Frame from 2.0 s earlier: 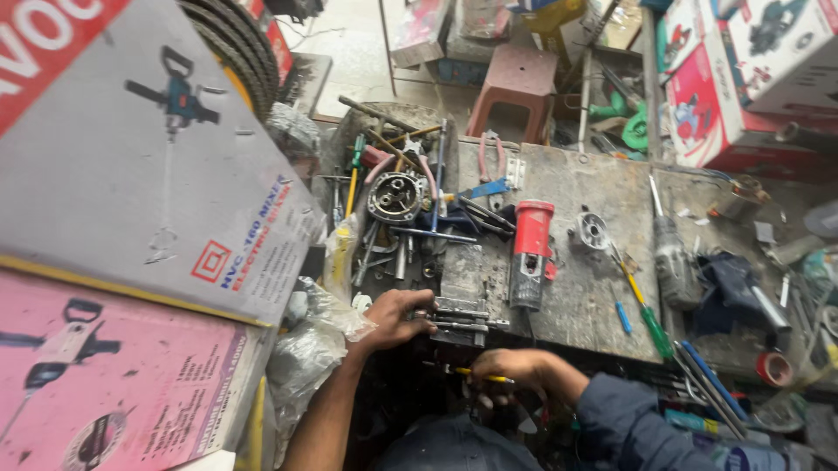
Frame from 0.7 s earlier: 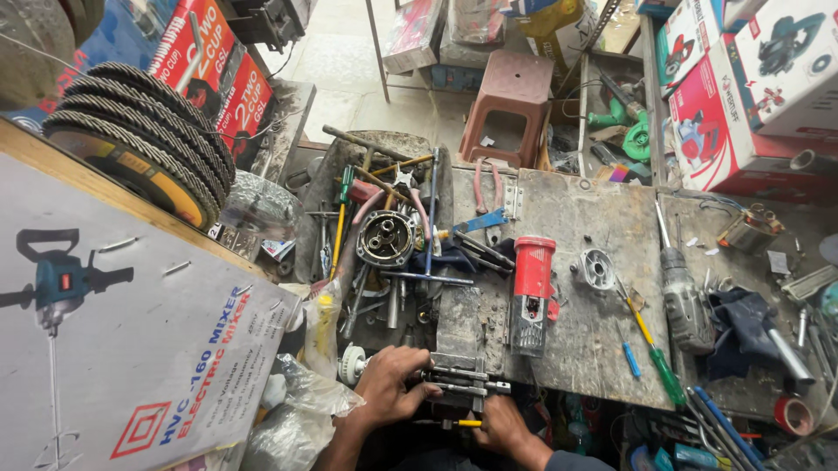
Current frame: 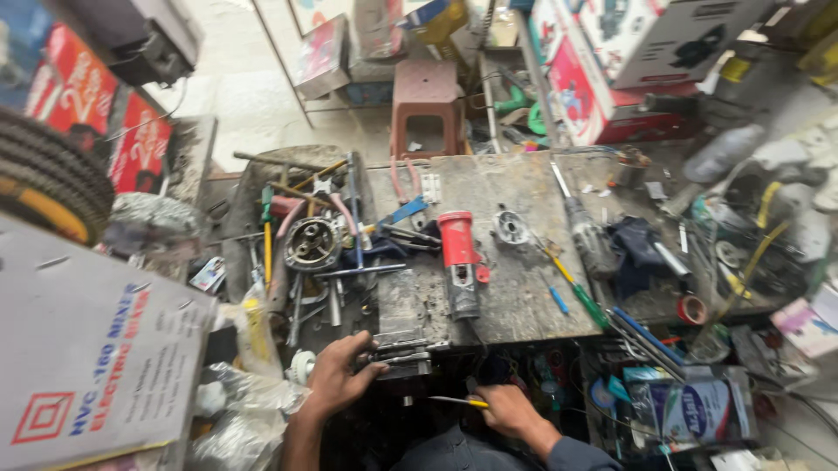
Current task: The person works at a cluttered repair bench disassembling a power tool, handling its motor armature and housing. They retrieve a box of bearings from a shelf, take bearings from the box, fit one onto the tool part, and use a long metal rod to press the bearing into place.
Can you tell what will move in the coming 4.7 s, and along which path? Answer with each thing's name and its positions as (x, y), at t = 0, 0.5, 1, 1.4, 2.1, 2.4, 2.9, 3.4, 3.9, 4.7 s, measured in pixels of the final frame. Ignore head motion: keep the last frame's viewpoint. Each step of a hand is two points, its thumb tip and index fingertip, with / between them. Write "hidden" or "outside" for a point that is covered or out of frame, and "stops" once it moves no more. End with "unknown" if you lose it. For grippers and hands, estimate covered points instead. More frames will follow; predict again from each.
yellow-handled screwdriver: (467, 402) (539, 309) (534, 296) stops
small blue screwdriver: (557, 297) (557, 297) (557, 297) (556, 308) (465, 363) (462, 361) (461, 364) (457, 364) (456, 372) (448, 328)
right hand: (462, 399)/(462, 390) (548, 314)/(554, 304) (569, 286)/(580, 274) (534, 300)/(543, 290) (468, 369)/(467, 359) (464, 369)/(462, 358) (462, 372)/(460, 363) (468, 391)/(449, 363) (464, 377)/(445, 362) (433, 293)/(432, 324)

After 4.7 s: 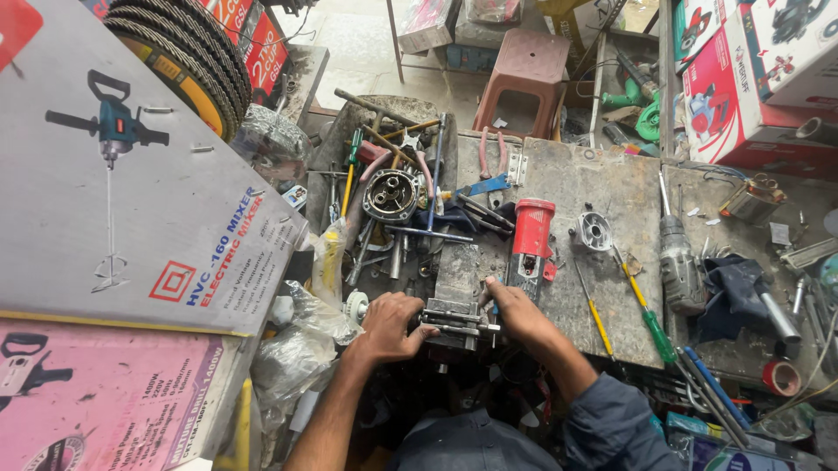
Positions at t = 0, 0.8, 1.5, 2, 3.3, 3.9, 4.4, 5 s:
small blue screwdriver: (494, 314) (495, 316) (496, 354) (493, 350) (488, 324) (497, 346) stops
right hand: (490, 275)/(480, 305) (482, 330)/(493, 285) (489, 377)/(501, 331) (491, 375)/(479, 356) (482, 324)/(499, 320) (488, 356)/(480, 373) (472, 276)/(472, 267) (493, 363)/(488, 367)

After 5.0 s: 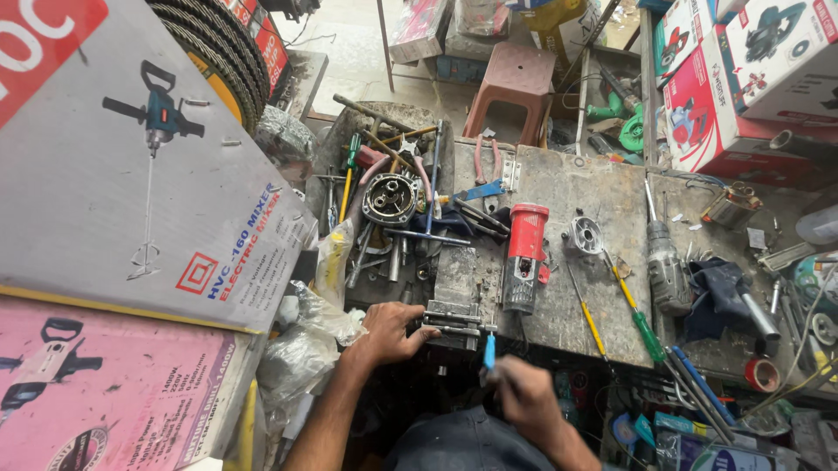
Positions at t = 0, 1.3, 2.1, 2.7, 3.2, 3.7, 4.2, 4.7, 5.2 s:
small blue screwdriver: (490, 348) hidden (568, 299) stops
motor armature with white fan: (375, 318) (400, 358) (432, 378) (549, 323) (555, 326) (559, 326) (561, 319) (560, 318) (574, 318)
left hand: (438, 334)/(418, 320) (435, 312)/(428, 330) (440, 323)/(443, 321) (482, 269)/(521, 285) (490, 270)/(532, 288) (496, 270)/(536, 286) (496, 263)/(539, 279) (496, 264)/(538, 279) (504, 266)/(547, 280)
right hand: (492, 366)/(486, 370) (493, 341)/(491, 348) (576, 295)/(584, 281) (592, 360)/(593, 333) (594, 356)/(596, 337) (595, 354)/(598, 337) (596, 347)/(599, 329) (595, 346)/(598, 327) (590, 347)/(600, 305)

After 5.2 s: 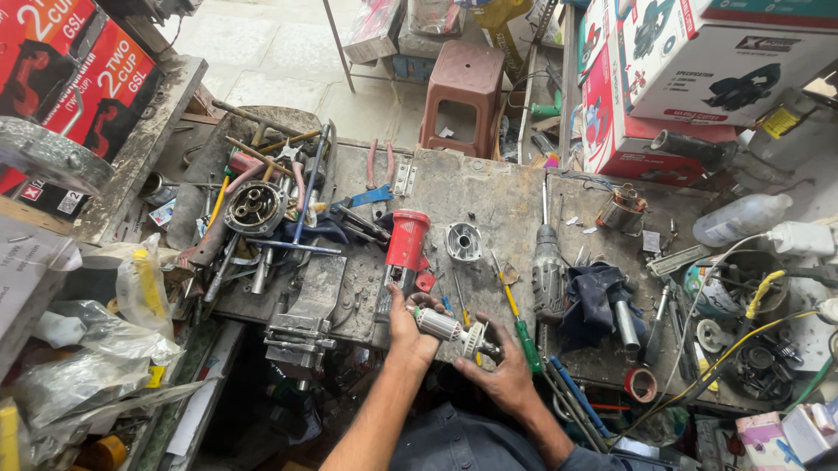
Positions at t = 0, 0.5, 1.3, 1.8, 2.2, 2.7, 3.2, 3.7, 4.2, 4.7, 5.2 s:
motor armature with white fan: (446, 328) (463, 330) (469, 337) (473, 341) (466, 340) (438, 322) (441, 324) (448, 320) (441, 313) (441, 318) (456, 345)
left hand: (381, 276)/(422, 290) (446, 299)/(469, 304) (454, 301)/(473, 310) (449, 321)/(450, 337) (473, 353)/(478, 326) (434, 319)/(449, 317) (444, 323)/(453, 318) (455, 327)/(456, 312) (438, 312)/(447, 301) (453, 320)/(455, 308) (454, 348)/(450, 338)
right hand: (458, 359)/(476, 314) (465, 352)/(490, 314) (463, 359)/(488, 317) (466, 356)/(491, 317) (450, 355)/(477, 305) (480, 369)/(490, 342) (488, 353)/(490, 344) (492, 341)/(488, 361) (513, 340)/(491, 362) (487, 358)/(486, 364) (487, 351)/(486, 326)

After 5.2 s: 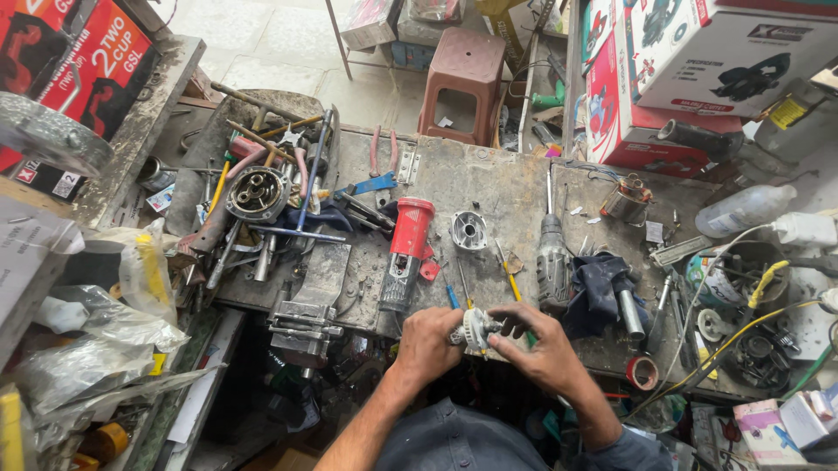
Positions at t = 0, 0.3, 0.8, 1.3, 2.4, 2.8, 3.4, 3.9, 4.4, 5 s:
motor armature with white fan: (462, 334) (459, 339) (462, 340) (461, 339) (462, 337) (461, 338) (461, 334) (454, 291) (442, 288) (428, 289)
left hand: (460, 337)/(456, 327) (456, 343)/(456, 332) (457, 344)/(462, 330) (461, 343)/(462, 328) (461, 342)/(461, 328) (460, 344)/(462, 328) (464, 337)/(460, 326) (463, 301)/(447, 275) (465, 296)/(437, 262) (305, 242)/(312, 229)
right hand: (494, 340)/(493, 315) (487, 349)/(486, 327) (491, 350)/(489, 329) (490, 349)/(487, 328) (490, 347)/(487, 327) (488, 349)/(487, 327) (490, 343)/(491, 314) (506, 328)/(511, 308) (492, 320)/(496, 303) (484, 337)/(489, 323)

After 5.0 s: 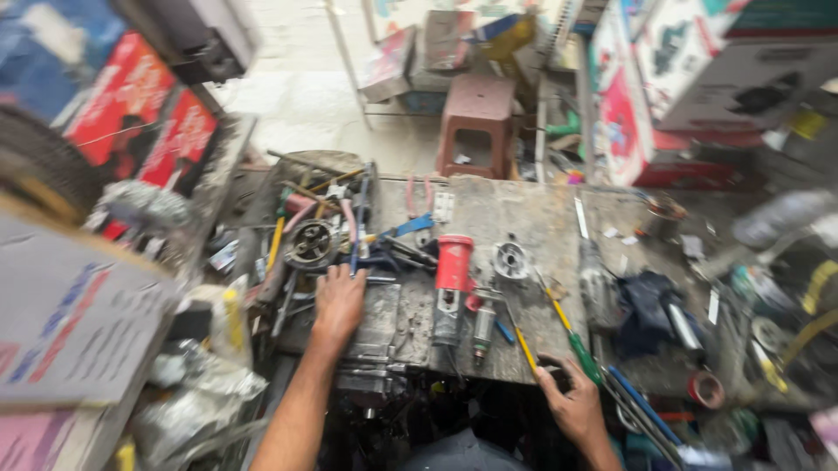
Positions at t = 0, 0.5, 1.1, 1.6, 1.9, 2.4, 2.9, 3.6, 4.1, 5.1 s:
motor armature with white fan: (483, 324) (483, 324) (483, 324) (488, 318) (487, 319) (503, 343) (489, 364) (483, 366) (484, 367) (521, 381)
blue T-handle socket wrench: (359, 233) (365, 227) (509, 350) (678, 440) (681, 424) (720, 392) (695, 386) (685, 392) (677, 393) (733, 412)
left hand: (355, 286)/(360, 274) (363, 255)/(368, 244) (485, 360)/(479, 343) (535, 331)/(510, 305) (498, 337)/(486, 289) (513, 360)/(503, 309) (507, 366)/(491, 361) (478, 361)/(483, 360) (478, 359)/(480, 361) (533, 392)/(538, 377)
right hand: (537, 367)/(539, 352) (544, 394)/(549, 379) (554, 399)/(586, 356) (688, 412)/(729, 379) (745, 417)/(765, 409) outside outside outside/(806, 385) (796, 384)/(782, 393) outside

